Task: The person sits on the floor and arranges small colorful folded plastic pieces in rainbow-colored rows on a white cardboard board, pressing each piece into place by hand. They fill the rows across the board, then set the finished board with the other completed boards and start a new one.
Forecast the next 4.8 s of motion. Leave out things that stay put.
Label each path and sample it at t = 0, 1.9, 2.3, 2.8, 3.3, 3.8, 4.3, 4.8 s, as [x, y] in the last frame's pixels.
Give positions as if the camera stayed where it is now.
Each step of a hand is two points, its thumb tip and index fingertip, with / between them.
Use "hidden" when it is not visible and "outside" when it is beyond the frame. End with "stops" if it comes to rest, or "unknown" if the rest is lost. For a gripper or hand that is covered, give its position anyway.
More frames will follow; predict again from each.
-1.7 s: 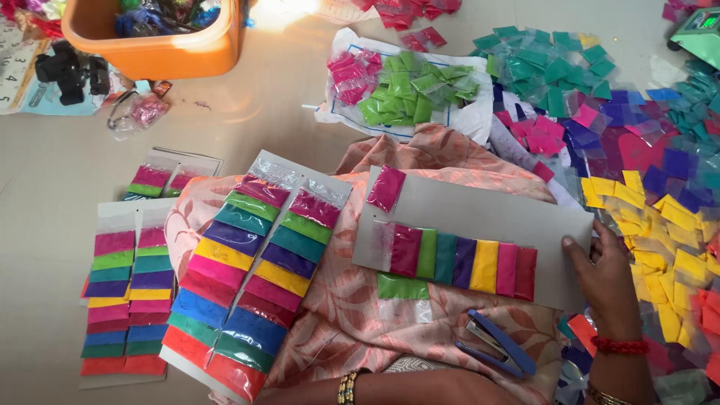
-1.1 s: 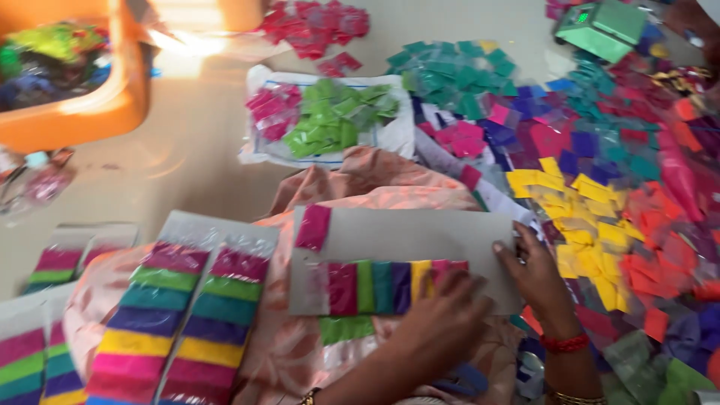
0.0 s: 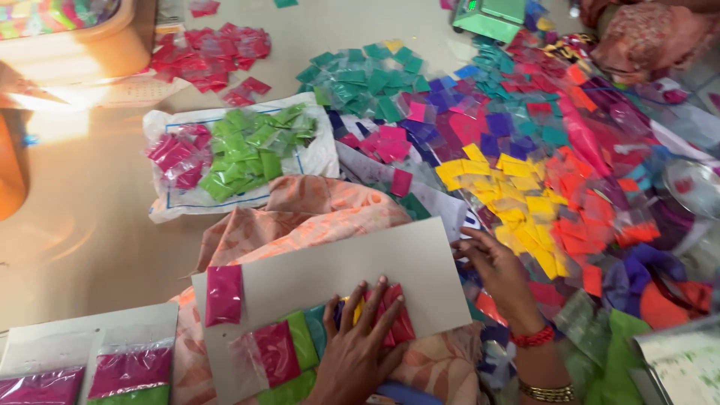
white cardboard board with a partial packet row: [332, 306] hidden [334, 303] [320, 331] [326, 332] stops
blue plastic packet: [443, 97] hidden [409, 136] [443, 273] [436, 345] [429, 347] [418, 355] [414, 359]
left hand: [404, 347]/[397, 299] [369, 286]/[361, 263] [372, 302]/[362, 276] [392, 369]/[371, 312] [404, 369]/[381, 300] [406, 369]/[393, 296] [412, 377]/[394, 298] [406, 371]/[398, 300]
right hand: [466, 247]/[459, 232] [445, 111]/[452, 111] [433, 149]/[433, 147] [471, 272]/[476, 256] [457, 328]/[460, 303] [446, 325]/[449, 305] [433, 334]/[433, 314] [421, 338]/[421, 320]

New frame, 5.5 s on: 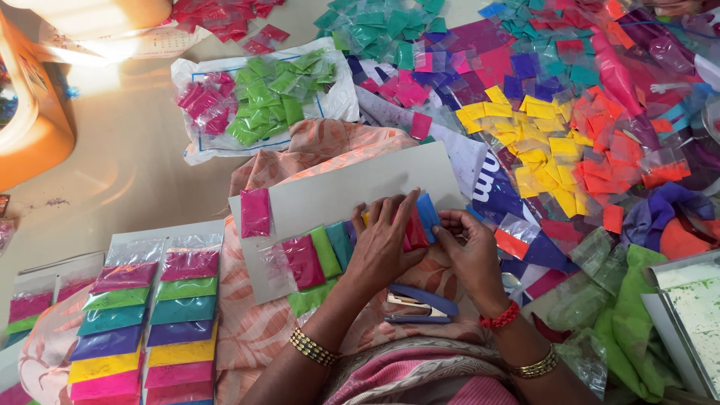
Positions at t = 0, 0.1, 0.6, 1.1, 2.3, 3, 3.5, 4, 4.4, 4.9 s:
blue plastic packet: [429, 217] [428, 217] [422, 219] [425, 215] [421, 220] [421, 218] [419, 214] [419, 213] [417, 208] [416, 206]
left hand: [423, 253]/[413, 190] [424, 253]/[413, 190] [417, 256]/[418, 208] [423, 253]/[410, 193] [398, 258]/[400, 242] [388, 266]/[394, 236] [390, 262]/[391, 233] [393, 261]/[392, 234] [392, 258]/[390, 236] [390, 255]/[393, 232]
right hand: [435, 229]/[438, 216] [434, 229]/[437, 215] [433, 230]/[430, 211] [432, 230]/[431, 211] [433, 229]/[432, 211] [433, 227]/[432, 210] [421, 252]/[415, 230] [423, 253]/[412, 234] [426, 251]/[411, 231] [425, 247]/[410, 228]

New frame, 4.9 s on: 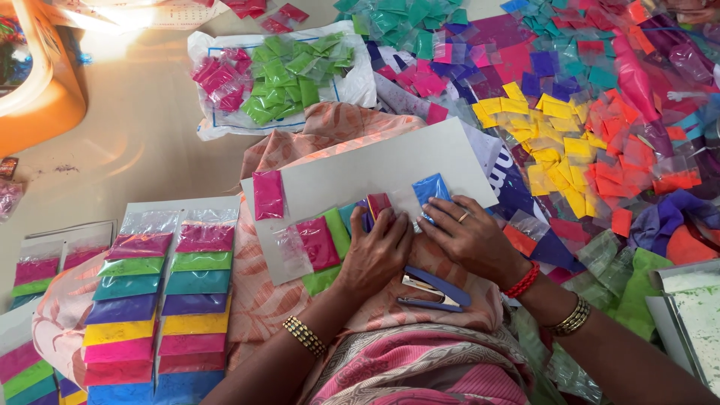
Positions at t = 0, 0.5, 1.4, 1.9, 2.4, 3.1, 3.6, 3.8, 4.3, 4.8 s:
blue stapler: [434, 289] [434, 289] [423, 288] [472, 257] [457, 241] [441, 226] [439, 222] [441, 225] [437, 231] [437, 233]
left hand: [401, 243]/[406, 220] [403, 238]/[402, 222] [408, 229]/[405, 215] stops
right hand: [437, 236]/[424, 217] [438, 234]/[422, 214] [423, 309]/[422, 264] [470, 250]/[451, 245] [453, 226]/[444, 238] [433, 210]/[426, 221] [426, 208]/[421, 217] [424, 208]/[419, 212] [426, 213]/[423, 222] [422, 215]/[420, 222]

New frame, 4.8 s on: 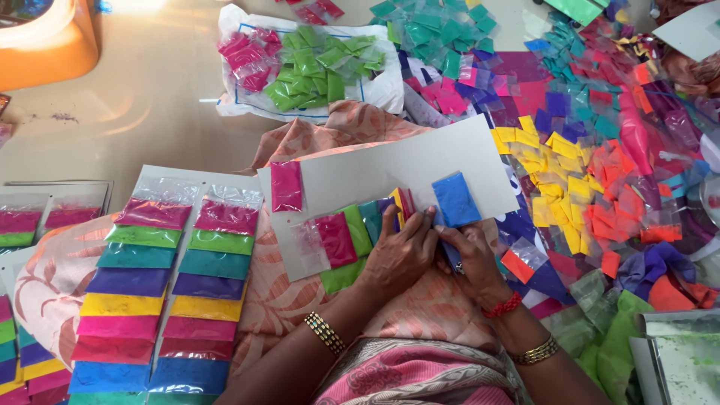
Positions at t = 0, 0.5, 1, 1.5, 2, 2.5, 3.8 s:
blue stapler: [450, 247] [477, 278] [442, 308] stops
left hand: [427, 243]/[429, 225] [423, 249]/[423, 230] [424, 250]/[424, 234] [423, 252]/[433, 218] [427, 255]/[437, 223] [427, 255]/[435, 224] [427, 262]/[451, 231]
right hand: [441, 228]/[437, 235] [467, 276]/[460, 263] [452, 283]/[455, 253] [491, 204]/[495, 191] [488, 211]/[486, 198] [475, 207]/[480, 196] [473, 215]/[479, 203]

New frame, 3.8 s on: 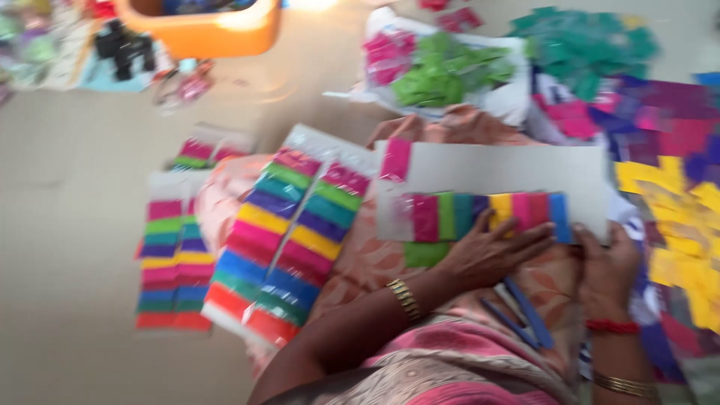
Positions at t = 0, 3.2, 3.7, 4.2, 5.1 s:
white cardboard board with a partial packet row: [493, 192] hidden hidden [465, 188] [467, 194]
bunch of light green packets: hidden [624, 138] outside outside outside
right hand: [581, 228]/[592, 218] [613, 155]/[618, 148] outside [577, 209]/[571, 204] [600, 223]/[604, 209]

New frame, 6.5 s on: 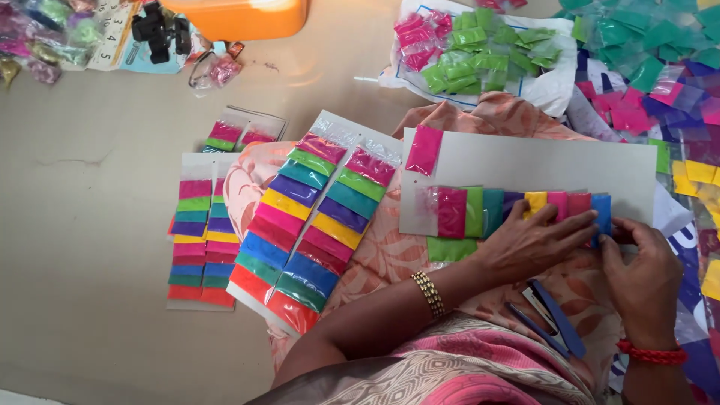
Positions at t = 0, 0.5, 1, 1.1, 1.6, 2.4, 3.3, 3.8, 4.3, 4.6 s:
white cardboard board with a partial packet row: [529, 189] [509, 193] [505, 194] [503, 192] [514, 193] [517, 184] [509, 187] stops
blue plastic packet: [601, 218] [592, 216] [593, 215] [593, 217] [601, 219] [600, 208] [580, 205] [576, 204] stops
teal plastic packet: hidden hidden hidden hidden hidden outside [619, 218] [641, 211] [613, 213] [616, 210]
left hand: [567, 254]/[591, 223] [578, 255]/[585, 225] [570, 252]/[588, 225] [569, 250]/[584, 225] [576, 253]/[577, 230] [568, 236]/[584, 216] [581, 251]/[596, 216] [581, 247]/[585, 217] stops
right hand: [604, 236]/[615, 224] [602, 238]/[611, 218] [603, 238]/[609, 219] [624, 233]/[627, 219] [625, 184]/[635, 183] outside [644, 216]/[627, 206] [663, 211]/[654, 215] [623, 213]/[622, 215] [625, 214]/[623, 213]

